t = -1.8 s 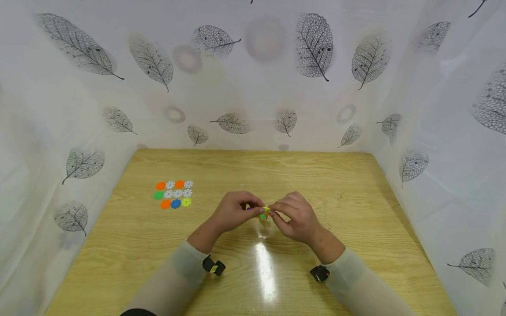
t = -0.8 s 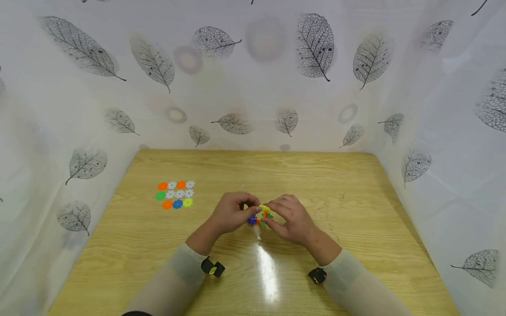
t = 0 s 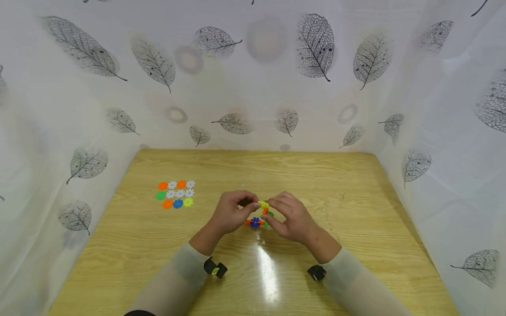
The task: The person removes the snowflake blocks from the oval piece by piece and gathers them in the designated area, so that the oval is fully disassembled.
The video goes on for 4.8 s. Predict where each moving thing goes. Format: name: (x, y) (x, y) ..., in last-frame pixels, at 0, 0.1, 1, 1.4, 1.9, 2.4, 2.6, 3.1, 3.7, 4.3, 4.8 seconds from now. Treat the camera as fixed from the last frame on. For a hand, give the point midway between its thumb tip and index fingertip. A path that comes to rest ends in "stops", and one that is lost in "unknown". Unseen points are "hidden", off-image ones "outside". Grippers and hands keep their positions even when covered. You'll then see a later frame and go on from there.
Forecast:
yellow snowflake block: (263, 205) (263, 205) (232, 193) (221, 195) (209, 194) (191, 193) (179, 192) (161, 197) (156, 203) stops
left hand: (259, 206) (258, 205) (227, 195) (216, 195) (204, 194) (186, 193) (174, 192) (155, 196) (151, 201) stops

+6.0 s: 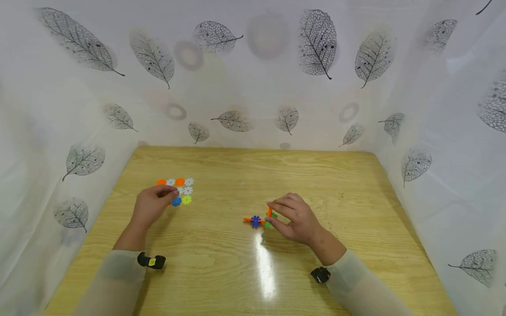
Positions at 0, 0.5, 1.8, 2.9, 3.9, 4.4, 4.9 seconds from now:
orange snowflake block: (270, 211) (269, 212) (262, 211) (255, 195) (244, 182) (217, 178) (201, 186)
green snowflake block: (271, 219) (271, 218) (268, 215) hidden hidden (276, 191) (277, 192)
orange and purple snowflake block assembly: (255, 221) (257, 222) (257, 221) (262, 205) (265, 200) (275, 197) (276, 198)
left hand: (176, 192) (198, 193) (260, 212) (253, 197) (241, 183) (214, 179) (198, 187)
right hand: (265, 213) (264, 213) (258, 213) (261, 200) (267, 196) (280, 193) (281, 194)

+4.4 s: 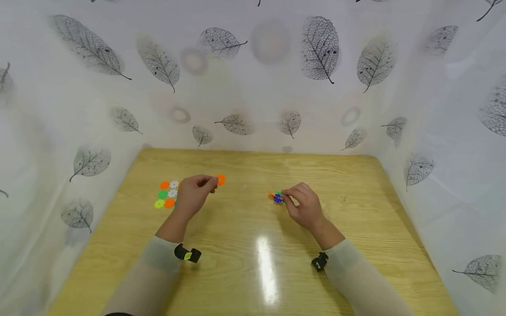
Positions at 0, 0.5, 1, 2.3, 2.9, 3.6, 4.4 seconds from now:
orange snowflake block: (221, 180) (205, 187) (193, 204) (189, 211) stops
left hand: (217, 181) (202, 189) (188, 204) (185, 208) (217, 193) (258, 193) (271, 197)
right hand: (282, 196) (283, 197) (283, 197) (281, 197) (279, 197) (277, 198) (272, 199)

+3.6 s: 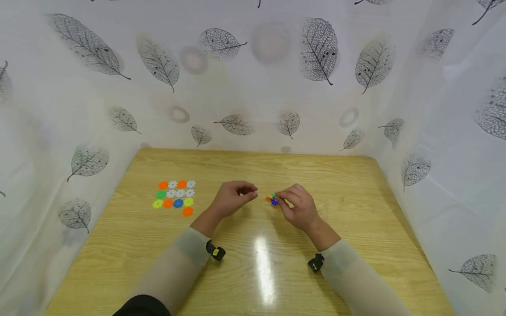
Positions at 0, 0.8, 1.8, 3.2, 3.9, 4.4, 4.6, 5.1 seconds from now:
green snowflake block: (274, 195) (272, 196) (258, 186) (195, 198) (180, 207) (177, 211) stops
left hand: (257, 193) (270, 197) (254, 187) (191, 197) (176, 205) (171, 210) stops

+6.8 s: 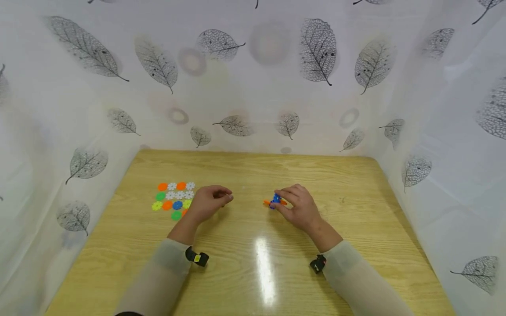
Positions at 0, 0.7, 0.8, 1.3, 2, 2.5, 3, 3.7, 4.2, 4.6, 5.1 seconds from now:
blue snowflake block: (277, 198) (274, 199) (273, 199) (269, 200) (264, 197) (261, 196) (251, 189) (212, 189) (196, 195) (187, 201) (178, 209)
left hand: (232, 197) (261, 195) (264, 195) (268, 199) (261, 198) (258, 197) (246, 190) (209, 189) (192, 194) (182, 200) (173, 206)

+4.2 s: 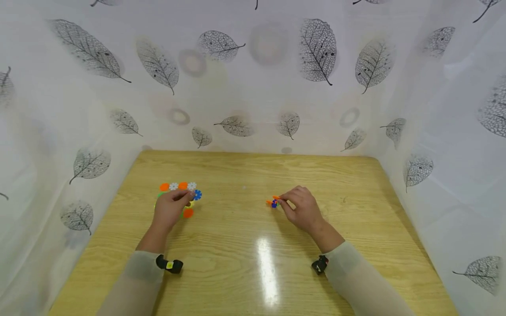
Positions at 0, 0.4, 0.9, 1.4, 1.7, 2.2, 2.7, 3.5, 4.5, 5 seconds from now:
blue snowflake block: (197, 195) (188, 201) (179, 208) (170, 213) (167, 215) (166, 215) (168, 215) hidden (168, 215) (168, 215)
left hand: (193, 194) (184, 200) (174, 206) (164, 211) (161, 213) (160, 214) (161, 214) (181, 202) (253, 199) (267, 201)

